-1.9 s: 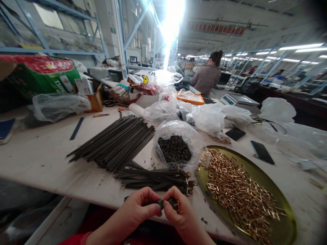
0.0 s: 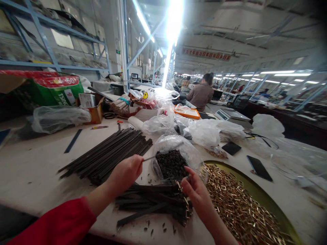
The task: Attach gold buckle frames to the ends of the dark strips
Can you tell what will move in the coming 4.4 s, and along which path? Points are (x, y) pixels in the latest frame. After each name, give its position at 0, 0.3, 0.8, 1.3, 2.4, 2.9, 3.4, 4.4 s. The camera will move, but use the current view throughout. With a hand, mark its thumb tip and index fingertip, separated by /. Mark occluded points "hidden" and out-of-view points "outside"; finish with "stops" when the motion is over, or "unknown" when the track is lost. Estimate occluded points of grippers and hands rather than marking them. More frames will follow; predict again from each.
dark strip: (146, 160) (159, 190) (149, 181) (154, 188) (150, 199) (156, 211) (161, 196) (160, 202)
small dark keeper loop: hidden hidden hidden (172, 181) (166, 195) (161, 209) hidden hidden
gold buckle frame: hidden hidden hidden hidden hidden hidden (191, 195) (175, 209)
left hand: (138, 164)/(141, 164) (155, 196)/(158, 200) (153, 179)/(153, 185) (153, 193)/(158, 194) (150, 201)/(151, 205) (157, 216)/(159, 220) (165, 195)/(160, 207) (168, 208)/(164, 212)
right hand: (183, 181)/(184, 171) (174, 172)/(173, 180) (169, 162)/(168, 161) (173, 177)/(176, 182) (167, 195)/(166, 191) (163, 207)/(163, 203) (192, 193)/(190, 197) (176, 205)/(176, 213)

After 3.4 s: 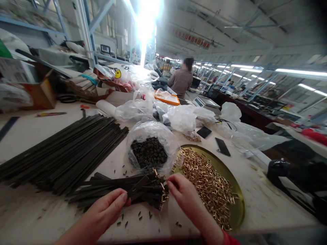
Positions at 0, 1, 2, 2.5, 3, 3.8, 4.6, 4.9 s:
dark strip: (130, 194) (126, 204) (111, 198) (104, 200) (111, 206) (109, 206) (119, 202) (118, 206)
gold buckle frame: (166, 184) (146, 206) (123, 202) (117, 208) (121, 210) (121, 205) (131, 199) (136, 195)
left hand: (133, 194)/(130, 206) (134, 210)/(133, 212) (123, 201)/(120, 204) (118, 202)/(114, 207) (121, 212)/(116, 215) (120, 208)/(115, 217) (118, 203)/(117, 215) (114, 212)/(112, 224)
right hand: (166, 182)/(165, 185) (147, 202)/(147, 209) (124, 199)/(127, 198) (115, 213)/(116, 214) (122, 208)/(122, 208) (127, 220)/(116, 212) (129, 201)/(133, 194) (138, 197)/(140, 187)

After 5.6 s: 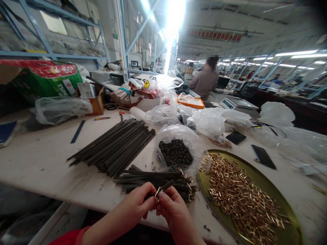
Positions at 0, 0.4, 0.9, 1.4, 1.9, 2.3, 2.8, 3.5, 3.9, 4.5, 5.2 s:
dark strip: (154, 194) (155, 196) (152, 201) (158, 201) (160, 207) (160, 205) (158, 199) (160, 200) (155, 191) (164, 207) (165, 184)
gold buckle frame: (157, 195) (158, 196) (154, 201) (158, 195) (162, 203) (162, 202) (161, 197) (161, 194) (161, 191) hidden hidden
left hand: (158, 198)/(158, 205) (158, 197)/(155, 203) (155, 198)/(154, 203) (160, 195)/(157, 202) (165, 204)/(159, 208) (163, 204)/(160, 210) (161, 202)/(161, 207) (161, 197)/(158, 202) (155, 192)/(153, 196) (161, 208)/(170, 199) (167, 180)/(165, 190)
right hand: (160, 193)/(159, 194) (162, 198)/(162, 197) (156, 206)/(155, 204) (162, 196)/(162, 198) (162, 207)/(167, 211) (165, 204)/(166, 205) (165, 198)/(166, 196) (168, 202)/(163, 193) (167, 194)/(158, 191) (159, 195)/(159, 202) (178, 158)/(177, 159)

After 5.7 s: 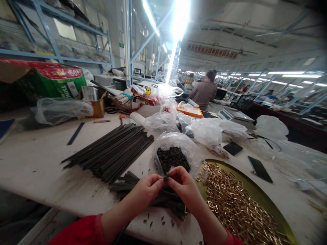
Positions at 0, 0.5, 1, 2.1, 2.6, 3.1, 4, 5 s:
dark strip: (165, 179) (161, 184) (159, 189) (155, 210) (152, 210) (150, 226) (154, 215) (149, 229)
gold buckle frame: hidden hidden hidden (155, 201) (157, 202) (166, 212) (167, 211) (158, 228)
small dark keeper loop: (167, 178) (164, 183) (161, 189) hidden hidden (155, 224) (156, 214) (152, 229)
left hand: (167, 180)/(164, 187) (162, 185)/(163, 192) (161, 192)/(160, 201) (154, 202)/(155, 183) (155, 203)/(151, 192) (148, 236)/(156, 206) (155, 218)/(155, 220) (154, 232)/(148, 244)
right hand: (167, 179)/(170, 176) (166, 185)/(167, 188) (163, 189)/(162, 191) (157, 199)/(150, 196) (157, 205)/(154, 198) (158, 213)/(158, 214) (162, 208)/(154, 210) (153, 235)/(151, 216)

